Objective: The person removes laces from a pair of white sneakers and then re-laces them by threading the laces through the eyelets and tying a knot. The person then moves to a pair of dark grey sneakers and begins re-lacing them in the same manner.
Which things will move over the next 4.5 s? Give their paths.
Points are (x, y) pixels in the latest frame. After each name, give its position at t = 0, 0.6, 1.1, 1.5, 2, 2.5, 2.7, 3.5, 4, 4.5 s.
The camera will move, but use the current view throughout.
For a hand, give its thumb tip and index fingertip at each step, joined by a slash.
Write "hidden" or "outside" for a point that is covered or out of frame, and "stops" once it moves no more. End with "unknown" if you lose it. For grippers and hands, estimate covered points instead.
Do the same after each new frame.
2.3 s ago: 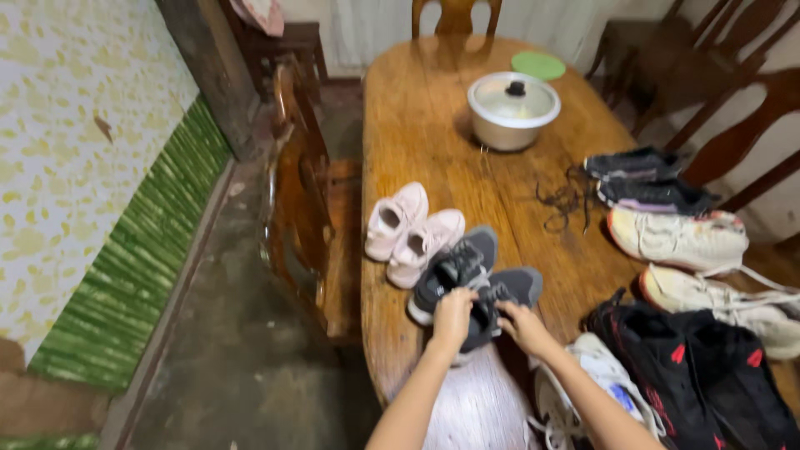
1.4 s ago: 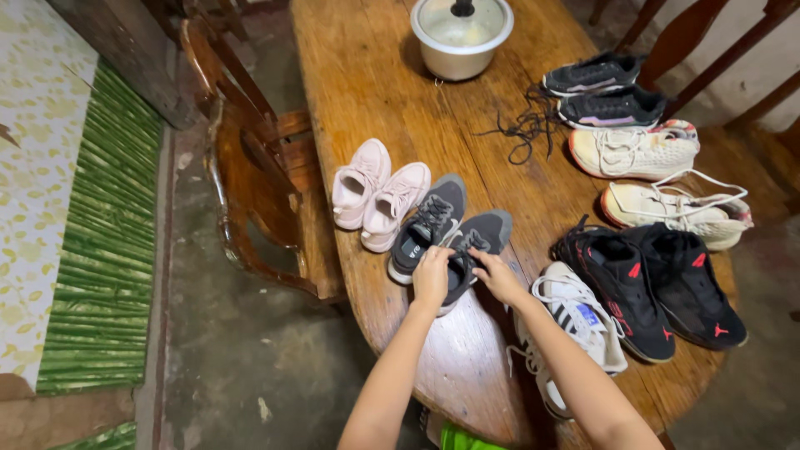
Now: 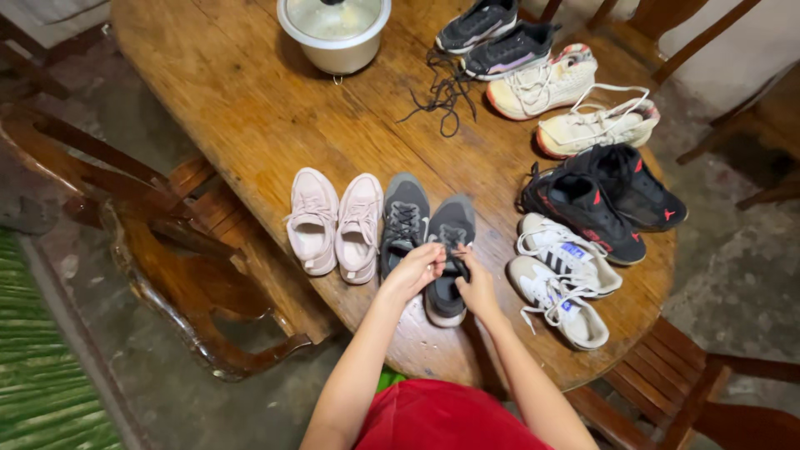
dark grey Nike sneaker: (449, 256) (457, 260) (460, 261) (456, 265) (456, 266) (459, 264) (459, 264) (458, 267) (459, 260) (460, 270)
dark shoelace: (450, 243) (459, 249) (460, 249) (458, 248) (459, 254) (459, 257) (465, 254) (462, 255) (463, 251) (463, 259)
left hand: (438, 248)/(443, 251) (426, 228)/(433, 233) (446, 248)/(441, 242) (459, 270)/(457, 264) (448, 262)/(450, 260) (403, 289)/(404, 289) (427, 277)/(426, 266) (442, 271)/(447, 264) (456, 278)/(453, 273) (459, 277)/(455, 267)
right hand: (462, 280)/(458, 252) (470, 269)/(482, 251) (461, 268)/(464, 265) (482, 238)/(481, 237) (467, 280)/(466, 274) (517, 294)/(516, 305) (488, 284)/(497, 278) (477, 280)/(474, 272) (465, 285)/(471, 281) (481, 272)/(471, 277)

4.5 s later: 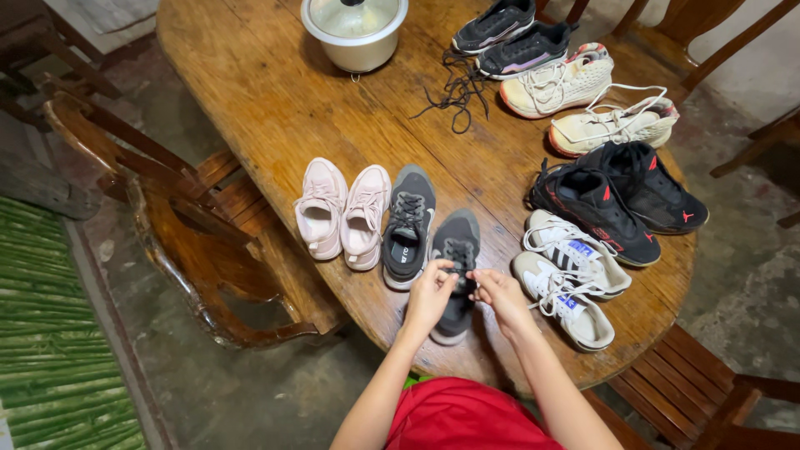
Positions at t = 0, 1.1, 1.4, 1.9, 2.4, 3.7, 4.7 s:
dark grey Nike sneaker: (455, 271) (468, 282) (462, 289) (470, 299) (460, 300) (464, 303) (470, 305)
dark shoelace: (458, 260) (467, 270) (463, 277) (473, 281) (460, 279) (464, 289) (471, 289)
left hand: (454, 278)/(450, 268) (449, 289)/(451, 279) (432, 290)/(432, 279) (483, 304)/(481, 292) (465, 284)/(469, 296) (454, 323)/(445, 294) (463, 321)/(459, 299)
right hand: (477, 272)/(467, 277) (494, 281)/(494, 266) (507, 285)/(498, 288) (491, 289)/(480, 284) (479, 316)/(482, 298) (469, 322)/(468, 306) (498, 291)/(498, 288)

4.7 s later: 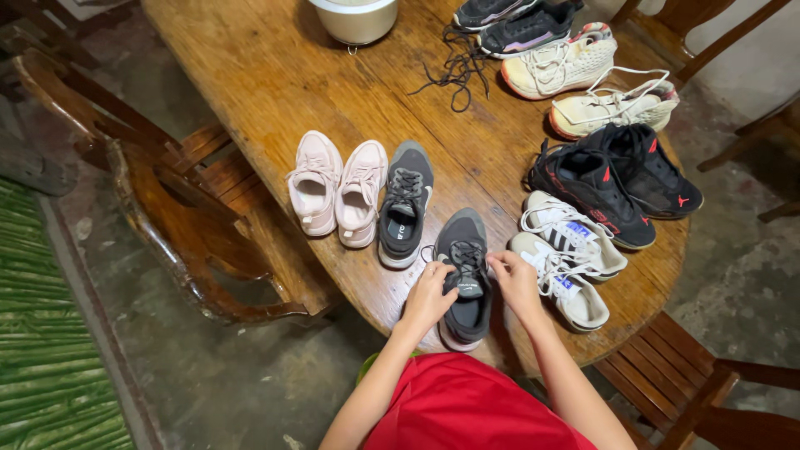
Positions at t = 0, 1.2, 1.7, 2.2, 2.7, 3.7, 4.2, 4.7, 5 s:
dark shoelace: (465, 259) (452, 259) (449, 256) (452, 257) (455, 256) (462, 258) (459, 254) (456, 259) (459, 264)
left hand: (456, 290)/(453, 269) (391, 237)/(402, 244) (372, 247)/(366, 241) (453, 286)/(452, 268) (448, 284)/(444, 267) (461, 275)/(457, 264) (382, 220)/(396, 226) (371, 231)/(349, 215) (461, 281)/(457, 250)
right hand: (491, 261)/(491, 258) (481, 277)/(487, 268) (479, 280)/(469, 255) (470, 277)/(469, 273) (458, 283)/(459, 267) (469, 289)/(487, 283) (494, 276)/(501, 280) (472, 275)/(467, 251) (460, 271)/(459, 257)

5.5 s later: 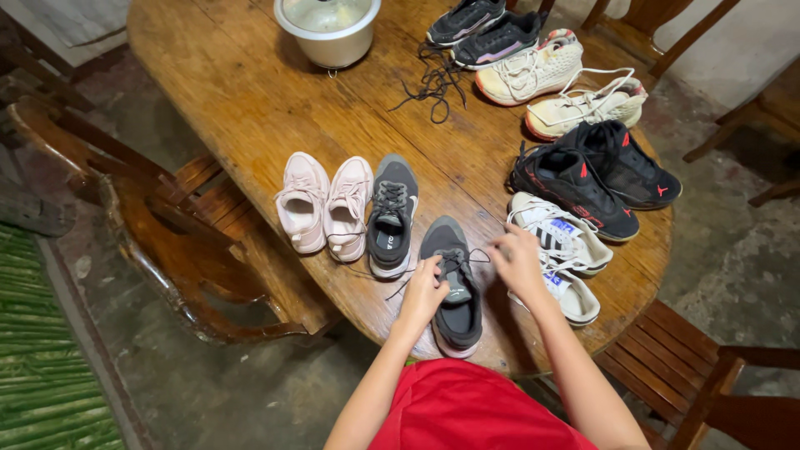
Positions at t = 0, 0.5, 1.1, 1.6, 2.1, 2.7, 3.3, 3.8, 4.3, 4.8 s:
left hand: (444, 285)/(438, 258) (435, 280)/(433, 254) (451, 270)/(455, 256) (452, 263)/(452, 254) (456, 262)/(443, 255) (459, 260)/(457, 250) (386, 203)/(383, 192) (455, 254)/(450, 251) (425, 237)/(405, 210) (448, 284)/(428, 242)
right hand: (492, 253)/(494, 246) (503, 236)/(499, 231) (532, 242)/(532, 246) (476, 278)/(481, 270) (471, 264)/(478, 269) (471, 265)/(477, 270) (470, 264)/(475, 270) (471, 265)/(477, 272) (464, 270)/(464, 254) (452, 261)/(458, 257)

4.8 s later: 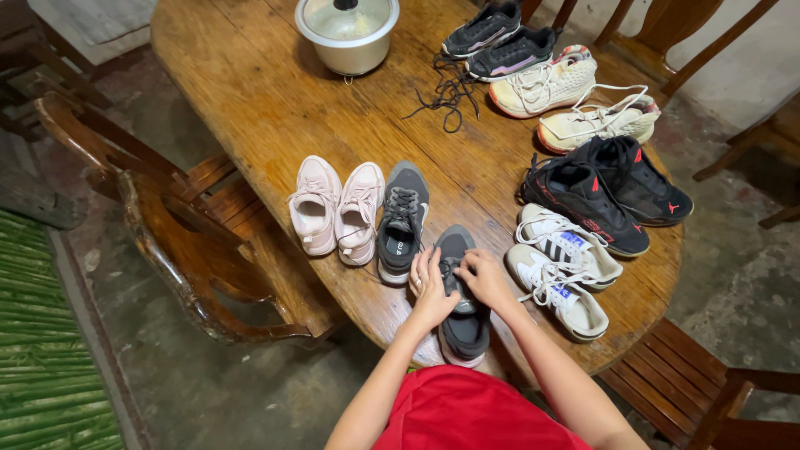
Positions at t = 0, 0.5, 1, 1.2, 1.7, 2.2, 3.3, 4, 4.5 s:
dark grey Nike sneaker: (460, 294) (466, 297) (468, 297) (468, 297) (472, 302) (470, 302) (470, 302) (471, 302) (476, 298)
dark shoelace: (454, 269) (456, 274) (453, 285) (449, 286) (471, 283) (455, 294) (459, 287) (450, 328) (526, 245)
left hand: (454, 293)/(435, 251) (461, 293)/(445, 261) (459, 290)/(444, 261) (455, 291)/(438, 262) (457, 295)/(442, 265) (461, 299)/(453, 255) (465, 293)/(436, 261) (471, 301)/(462, 270) (473, 304)/(462, 270)
right hand: (458, 269)/(464, 266) (487, 257)/(486, 244) (468, 277)/(470, 265) (472, 273)/(473, 264) (573, 234)/(572, 228) (473, 286)/(478, 276) (480, 278)/(481, 275) (484, 249)/(484, 251) (691, 34)/(671, 55)

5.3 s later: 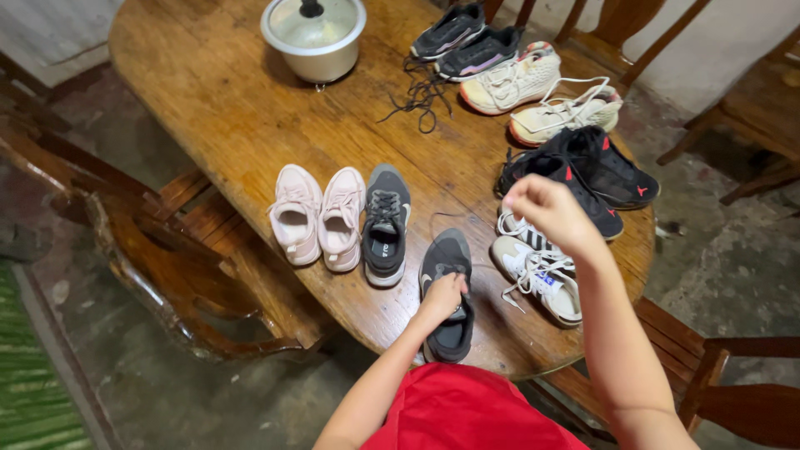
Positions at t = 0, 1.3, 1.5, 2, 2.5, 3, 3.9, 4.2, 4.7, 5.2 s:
dark grey Nike sneaker: (446, 291) (455, 290) (455, 290) (455, 290) (458, 256) (456, 235) (459, 232) (462, 226) stops
dark grey Nike sneaker: (385, 224) (385, 224) (385, 224) (385, 224) (385, 224) (385, 217) (401, 239) (420, 266) (420, 275) (416, 280)
dark shoelace: (479, 238) (478, 272) (470, 283) (462, 222) stops
left hand: (463, 280)/(462, 287) (474, 297)/(477, 306) (468, 311)/(466, 315) (444, 314)/(425, 304) (444, 265)/(438, 264) (395, 225)/(391, 221) (385, 239)/(389, 232) (413, 277)/(412, 273) (404, 276)/(400, 269) (335, 247)/(347, 239)
right hand: (508, 202)/(509, 204) (487, 232)/(483, 229) (474, 252)/(470, 247) (473, 276)/(482, 265) (481, 261)/(477, 233) (466, 236)/(471, 217) (455, 250)/(458, 238) (437, 268)/(433, 260) (431, 284)/(435, 264) (429, 287)/(429, 275)

